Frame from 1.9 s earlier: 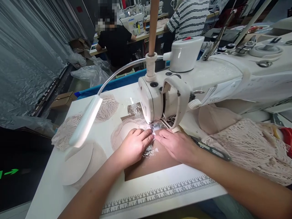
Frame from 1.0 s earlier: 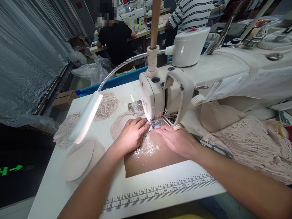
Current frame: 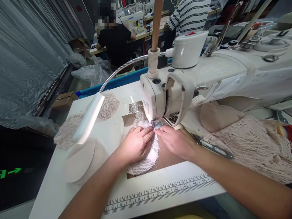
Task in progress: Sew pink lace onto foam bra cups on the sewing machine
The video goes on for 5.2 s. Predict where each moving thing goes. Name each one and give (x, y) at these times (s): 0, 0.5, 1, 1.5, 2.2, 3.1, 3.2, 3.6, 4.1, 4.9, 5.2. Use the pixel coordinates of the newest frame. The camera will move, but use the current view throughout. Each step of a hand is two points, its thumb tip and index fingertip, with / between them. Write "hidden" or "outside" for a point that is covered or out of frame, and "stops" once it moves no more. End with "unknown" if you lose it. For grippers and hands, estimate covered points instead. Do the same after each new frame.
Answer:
foam bra cup with pink lace: (141, 149) (141, 143) (139, 137) (137, 135) stops
left hand: (150, 141)/(155, 132) (147, 140)/(155, 131) (148, 138)/(155, 131) (148, 135)/(152, 127) (150, 141)/(155, 134) (151, 142)/(155, 133) (153, 141)/(156, 132) (152, 142)/(151, 139) (152, 142)/(151, 141) (153, 143)/(156, 134) (155, 150)/(153, 141)
right hand: (163, 135)/(157, 133) (163, 134)/(156, 133) (163, 135)/(157, 135) (162, 134)/(153, 132) (164, 136)/(156, 134) (165, 139)/(158, 139) (165, 138)/(158, 138) (166, 135)/(158, 134) (166, 141)/(156, 140) (165, 140)/(157, 140) (166, 137)/(159, 136)

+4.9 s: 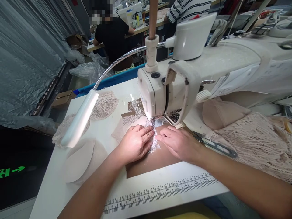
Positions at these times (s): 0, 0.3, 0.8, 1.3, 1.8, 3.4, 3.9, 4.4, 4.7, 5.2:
foam bra cup with pink lace: (137, 132) (138, 132) (138, 132) (138, 132) (137, 133) (130, 124) (123, 125) (119, 123) stops
foam bra cup with pink lace: (83, 161) (83, 161) (83, 161) (83, 161) (83, 161) (83, 161) (83, 161) (86, 181) (148, 178) (154, 155)
left hand: (153, 142)/(156, 132) (155, 149)/(153, 140) (154, 144)/(155, 142) (155, 149)/(157, 143) (155, 141)/(156, 133) (144, 129)/(146, 122) (131, 128)/(128, 119) (72, 180)/(74, 183) (140, 174)/(143, 148) (145, 133)/(146, 129)
right hand: (166, 138)/(157, 139) (166, 135)/(159, 134) (160, 137)/(159, 141) (164, 137)/(160, 139) (166, 139)/(159, 140) (164, 133)/(155, 132) (165, 134)/(154, 132) unknown

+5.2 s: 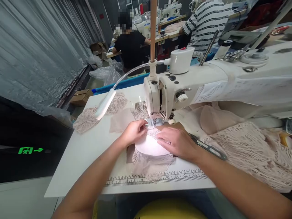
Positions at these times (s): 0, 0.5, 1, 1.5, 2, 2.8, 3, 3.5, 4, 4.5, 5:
foam bra cup with pink lace: (152, 148) (154, 149) (150, 148) (144, 142) (144, 142) (142, 140) (142, 140) (143, 139) (143, 134) (142, 130) (141, 126)
left hand: (147, 129)/(148, 126) (154, 136)/(155, 133) (152, 136)/(154, 125) (147, 131)/(154, 127) (152, 138)/(155, 131) (149, 137)/(157, 131) (149, 137)/(157, 131) (149, 134)/(156, 128) (149, 133)/(156, 127) (150, 133)/(154, 124) (146, 139)/(145, 138)
right hand: (160, 140)/(159, 141) (161, 136)/(157, 132) (160, 133)/(157, 129) (164, 129)/(159, 129) (163, 132)/(158, 135) unknown

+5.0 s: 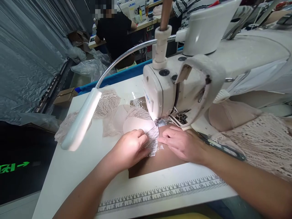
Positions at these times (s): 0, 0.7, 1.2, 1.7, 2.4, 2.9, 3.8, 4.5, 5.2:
foam bra cup with pink lace: (141, 129) (140, 131) (140, 132) (140, 131) (140, 132) (139, 131) (140, 132) stops
left hand: (150, 147)/(147, 145) (147, 157)/(150, 152) (144, 141)/(139, 146) (142, 158)/(147, 152) (144, 156)/(141, 157) (141, 163)/(153, 162) (151, 140)/(158, 133) (153, 140)/(158, 131) (154, 141)/(156, 127)
right hand: (169, 140)/(158, 140) (169, 141)/(157, 141) (167, 142)/(156, 144) (164, 147)/(154, 149) (162, 152)/(151, 155) (168, 148)/(157, 149) (169, 138)/(160, 137) (169, 137)/(161, 136) (170, 134)/(161, 132)

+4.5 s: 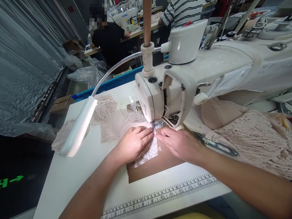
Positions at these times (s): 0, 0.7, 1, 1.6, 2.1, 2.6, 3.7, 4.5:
foam bra cup with pink lace: (139, 138) (139, 137) (139, 136) (138, 134) (138, 135) (137, 133) (134, 129) (142, 144)
left hand: (151, 143)/(155, 134) (152, 144)/(153, 130) (152, 146)/(154, 131) (153, 149)/(157, 138) (153, 142)/(155, 133) (150, 140)/(155, 133) (144, 135)/(148, 126) (158, 154)/(157, 141)
right hand: (166, 138)/(158, 138) (167, 136)/(158, 135) (169, 138)/(159, 136) (169, 144)/(161, 145) (168, 145)/(162, 147) (167, 139)/(159, 138) (166, 134)/(157, 133) (168, 136)/(160, 134)

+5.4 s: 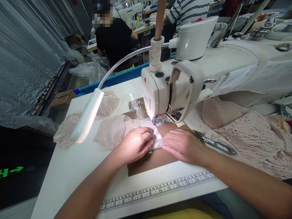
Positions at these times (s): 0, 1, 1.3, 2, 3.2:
foam bra cup with pink lace: (141, 136) (142, 135) (141, 134) (139, 131) (136, 126)
left hand: (153, 142)/(156, 139) (155, 140)/(155, 129) (155, 141)/(155, 130) (149, 137)/(155, 131) (147, 135)/(155, 128)
right hand: (164, 144)/(166, 147) (164, 142)/(168, 147) (165, 141)/(168, 147) (163, 138)/(164, 142) (161, 136)/(157, 134)

